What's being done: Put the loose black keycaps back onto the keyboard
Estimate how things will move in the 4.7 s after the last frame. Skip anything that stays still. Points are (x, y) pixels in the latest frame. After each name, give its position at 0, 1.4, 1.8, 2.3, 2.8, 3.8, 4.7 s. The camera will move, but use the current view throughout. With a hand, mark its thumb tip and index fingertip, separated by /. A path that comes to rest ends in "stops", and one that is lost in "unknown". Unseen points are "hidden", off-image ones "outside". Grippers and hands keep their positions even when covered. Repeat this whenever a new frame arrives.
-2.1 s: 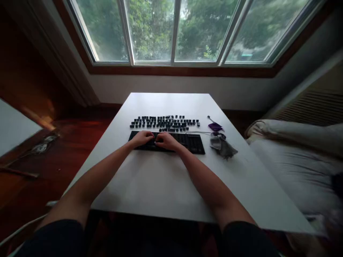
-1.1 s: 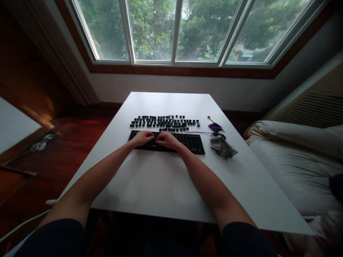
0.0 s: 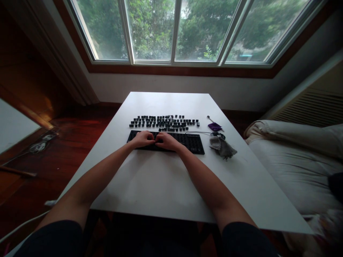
black keycap: (160, 130) (160, 130) (158, 129) (159, 126) (161, 134) (157, 143) hidden
left hand: (154, 142)/(153, 141) (154, 149)/(153, 142) (154, 149)/(152, 143) (154, 146)/(152, 142) (156, 147)/(154, 144) (153, 143)/(154, 143) (157, 146)/(159, 145)
right hand: (157, 145)/(157, 143) (159, 130)/(160, 128) (158, 130)/(158, 129) (159, 128)/(158, 126) (161, 139)/(160, 137) (159, 144)/(158, 143) (162, 129)/(163, 128)

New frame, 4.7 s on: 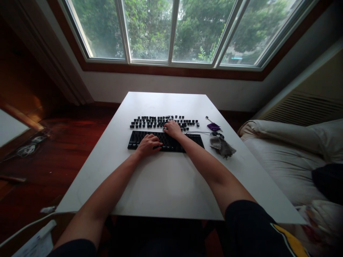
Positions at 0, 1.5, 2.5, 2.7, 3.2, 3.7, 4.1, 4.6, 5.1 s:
black keycap: (165, 129) (163, 144) hidden hidden hidden hidden hidden hidden hidden
black keycap: (169, 130) (169, 130) (169, 130) (168, 129) (166, 129) (169, 139) (166, 144) stops
right hand: (164, 130)/(164, 129) (166, 145)/(164, 144) (171, 131)/(170, 130) (167, 131)/(167, 128) (167, 130)/(166, 129) (170, 142)/(170, 140) (167, 145)/(167, 143) (169, 145)/(167, 144) (170, 144)/(168, 143)

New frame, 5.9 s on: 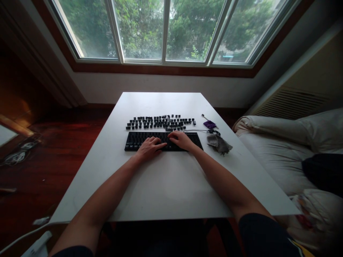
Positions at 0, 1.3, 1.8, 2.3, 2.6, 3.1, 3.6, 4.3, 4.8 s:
black keycap: (169, 129) (172, 133) (171, 142) (170, 144) (171, 145) hidden hidden hidden hidden
black keycap: (175, 128) (175, 128) (175, 128) (175, 128) (175, 128) (175, 128) (174, 128) (182, 136) (184, 139)
right hand: (170, 141)/(168, 140) (173, 135)/(171, 135) (172, 143)/(171, 143) (172, 145)/(171, 145) (173, 145)/(173, 144) (178, 130)/(176, 128) (176, 130)/(174, 128) (184, 139)/(180, 136) (185, 142)/(183, 140)

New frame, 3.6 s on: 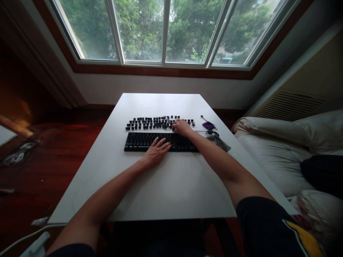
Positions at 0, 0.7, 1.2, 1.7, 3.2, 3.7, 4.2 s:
black keycap: (174, 129) (182, 137) (184, 140) (183, 144) hidden hidden hidden
right hand: (175, 131)/(174, 129) (183, 140)/(179, 137) (184, 142)/(182, 140) (184, 146)/(183, 145) (181, 158)/(178, 146) (180, 131)/(180, 129) (178, 129)/(178, 128)

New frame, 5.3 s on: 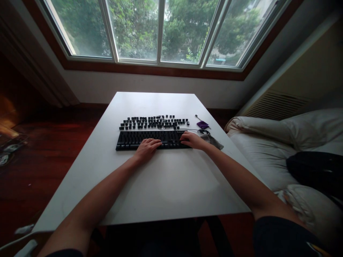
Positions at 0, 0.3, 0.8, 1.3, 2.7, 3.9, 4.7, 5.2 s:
black keycap: (175, 128) (175, 128) (175, 128) (175, 128) (183, 141) (185, 143) hidden hidden
right hand: (182, 143)/(181, 142) (181, 142)/(181, 143) (181, 147)/(179, 142) (175, 128)/(177, 128) (183, 142)/(184, 142) (185, 140)/(185, 139) (183, 129)/(183, 128) (178, 127)/(179, 126)

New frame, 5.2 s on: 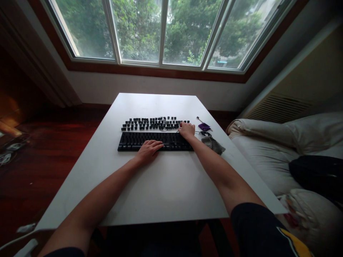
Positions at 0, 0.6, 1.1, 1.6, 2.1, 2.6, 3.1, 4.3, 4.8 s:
black keycap: (180, 128) (184, 130) (189, 142) (188, 144) (189, 144) hidden hidden hidden hidden
black keycap: (190, 125) (190, 125) (190, 125) (190, 125) (190, 125) (190, 125) (189, 124) (193, 140) (192, 139)
right hand: (180, 128)/(181, 127) (184, 130)/(184, 129) (190, 142)/(189, 143) (188, 145)/(189, 145) (188, 142)/(192, 142) (192, 132)/(193, 135) (189, 124)/(192, 123) (194, 141)/(192, 140) (192, 140)/(191, 139)

